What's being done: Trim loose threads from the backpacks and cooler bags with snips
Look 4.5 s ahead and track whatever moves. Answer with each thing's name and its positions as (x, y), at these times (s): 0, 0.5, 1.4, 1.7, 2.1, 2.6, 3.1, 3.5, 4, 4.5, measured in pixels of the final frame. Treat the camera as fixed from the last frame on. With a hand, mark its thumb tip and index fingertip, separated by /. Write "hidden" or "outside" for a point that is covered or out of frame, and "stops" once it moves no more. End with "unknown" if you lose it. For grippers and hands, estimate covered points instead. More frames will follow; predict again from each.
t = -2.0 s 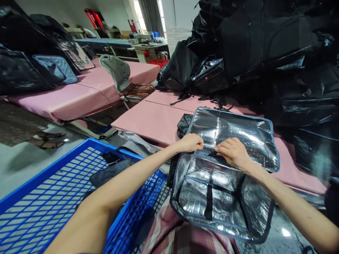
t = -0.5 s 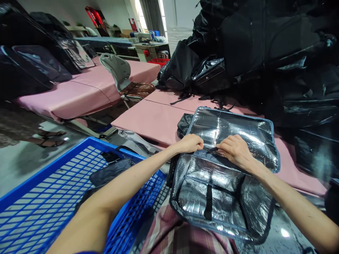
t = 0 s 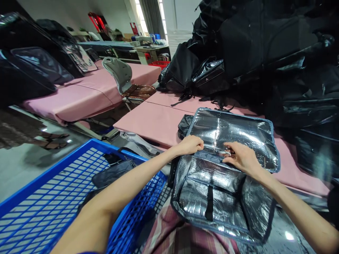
camouflage cooler backpack with silver lining: (226, 174) (230, 187) (235, 187) (234, 185) (231, 182) (231, 182) (230, 178) (228, 178) (227, 175) (229, 175)
small black thread snips: (225, 152) (222, 186) (216, 167) (221, 160) (239, 160) (263, 188) (301, 196) (309, 187) (313, 192) (312, 191)
left hand: (200, 147)/(200, 151) (202, 164)/(202, 170) (203, 161)/(201, 166) (203, 161)/(201, 166) (202, 160)/(199, 166) (206, 164)/(204, 166) (208, 163)/(205, 165) (233, 180)/(229, 173) (277, 182)/(276, 183) (292, 185)/(289, 187)
right hand: (226, 155)/(224, 149) (227, 175)/(224, 176) (217, 167)/(220, 161) (220, 159)/(221, 158) (235, 165)/(235, 160) (271, 192)/(263, 187) (293, 189)/(292, 187) (292, 181)/(286, 185) (292, 186)/(288, 186) (293, 188)/(289, 190)

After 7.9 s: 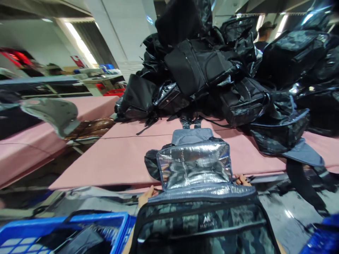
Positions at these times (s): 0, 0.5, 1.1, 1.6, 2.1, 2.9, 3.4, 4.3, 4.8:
camouflage cooler backpack with silver lining: hidden (196, 179) (196, 193) (193, 200) (188, 193) (192, 184) stops
small black thread snips: hidden hidden (222, 212) (225, 191) (234, 183) (235, 154) (232, 152) (230, 153) (230, 155)

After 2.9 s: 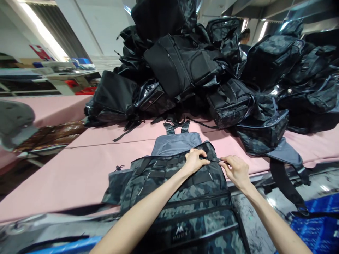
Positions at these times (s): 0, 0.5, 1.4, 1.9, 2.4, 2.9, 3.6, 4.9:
small black thread snips: (221, 162) (218, 160) (217, 162) (216, 163) (215, 160) (224, 150) (217, 153) (220, 150)
left hand: (208, 163)/(206, 157) (208, 163)/(206, 158) (209, 162)/(206, 159) (209, 164)/(206, 159) (206, 160)/(206, 159) (209, 152)/(211, 151) (206, 152)/(209, 152) (207, 152)/(208, 150)
right hand: (220, 162)/(221, 161) (219, 159)/(220, 159) (218, 162)/(219, 161) (218, 163)/(219, 164) (212, 158)/(211, 158) (216, 151)/(216, 151) stops

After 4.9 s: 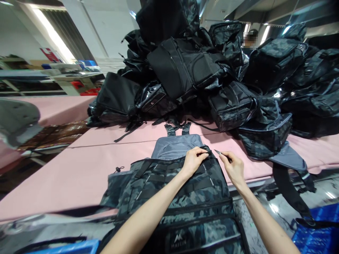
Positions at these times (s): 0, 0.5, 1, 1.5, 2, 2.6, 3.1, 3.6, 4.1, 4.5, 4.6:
small black thread snips: (221, 154) (219, 155) (219, 154) (216, 156) (217, 155) (213, 154) (218, 153) (216, 154) (257, 147) (219, 153) (214, 152)
left hand: (207, 155)/(209, 154) (207, 155)/(210, 154) (208, 156)/(211, 155) (207, 156)/(210, 156) (207, 156)/(211, 156) (206, 154)/(204, 159) (206, 154)/(206, 157) (206, 154)/(206, 158) (206, 155)/(205, 157) (208, 150)/(208, 151) (208, 151)/(208, 151)
right hand: (219, 156)/(219, 155) (219, 157)/(219, 155) (219, 156)/(218, 154) (218, 158)/(217, 157) (220, 157)/(219, 157) (217, 156)/(216, 154) (218, 156)/(218, 153) (218, 157)/(218, 154) (252, 147)/(237, 149) (217, 156)/(217, 153) (215, 154)/(215, 152)

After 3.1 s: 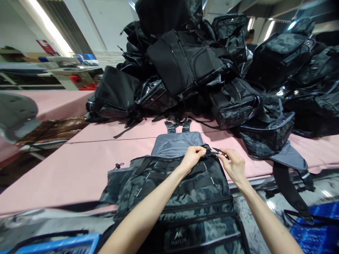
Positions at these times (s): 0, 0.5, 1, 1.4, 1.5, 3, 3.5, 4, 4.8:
camouflage cooler backpack with silver lining: (174, 201) (174, 201) (175, 201) (175, 201) (175, 201) (171, 210) (161, 204) (159, 202) (157, 200)
small black thread snips: (219, 152) (218, 153) (261, 147) (220, 151) (216, 150) (183, 159) (139, 166) (133, 166) (135, 165)
left hand: (207, 152)/(207, 156) (207, 152)/(208, 156) (207, 153)/(206, 155) (209, 148)/(209, 149) (210, 149)/(210, 149) (135, 176)/(139, 167) (129, 179)/(134, 174) stops
right hand: (219, 154)/(219, 152) (220, 156)/(220, 152) (256, 146)/(240, 148) (218, 154)/(219, 151) (217, 152)/(217, 150) (176, 161)/(178, 160) (140, 167)/(141, 162) (136, 165)/(137, 163) (129, 167)/(134, 164)

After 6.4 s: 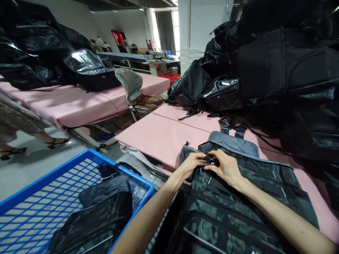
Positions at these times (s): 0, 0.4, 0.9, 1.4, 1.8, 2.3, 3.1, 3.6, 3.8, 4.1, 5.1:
camouflage cooler backpack with silver lining: (236, 205) (238, 204) (239, 202) (239, 202) (238, 201) (237, 203) (245, 216) (255, 163) (281, 183) (287, 194) (272, 188)
small black thread snips: (213, 161) (236, 144) (225, 148) (230, 147) (226, 144) (227, 145) (221, 145) outside outside outside outside
left hand: (208, 165)/(209, 161) (211, 157)/(212, 145) (221, 153)/(222, 152) (220, 152)/(219, 153) (214, 147)/(218, 146) (204, 161)/(207, 159) (181, 187)/(180, 171) (179, 132)/(179, 118) (212, 137)/(215, 124) (227, 130)/(222, 131) unknown
right hand: (212, 161)/(210, 155) (225, 147)/(226, 150) (224, 150)/(222, 150) (225, 148)/(226, 146) (220, 145)/(217, 153) (217, 150)/(221, 153) (216, 150)/(221, 150) outside outside outside outside

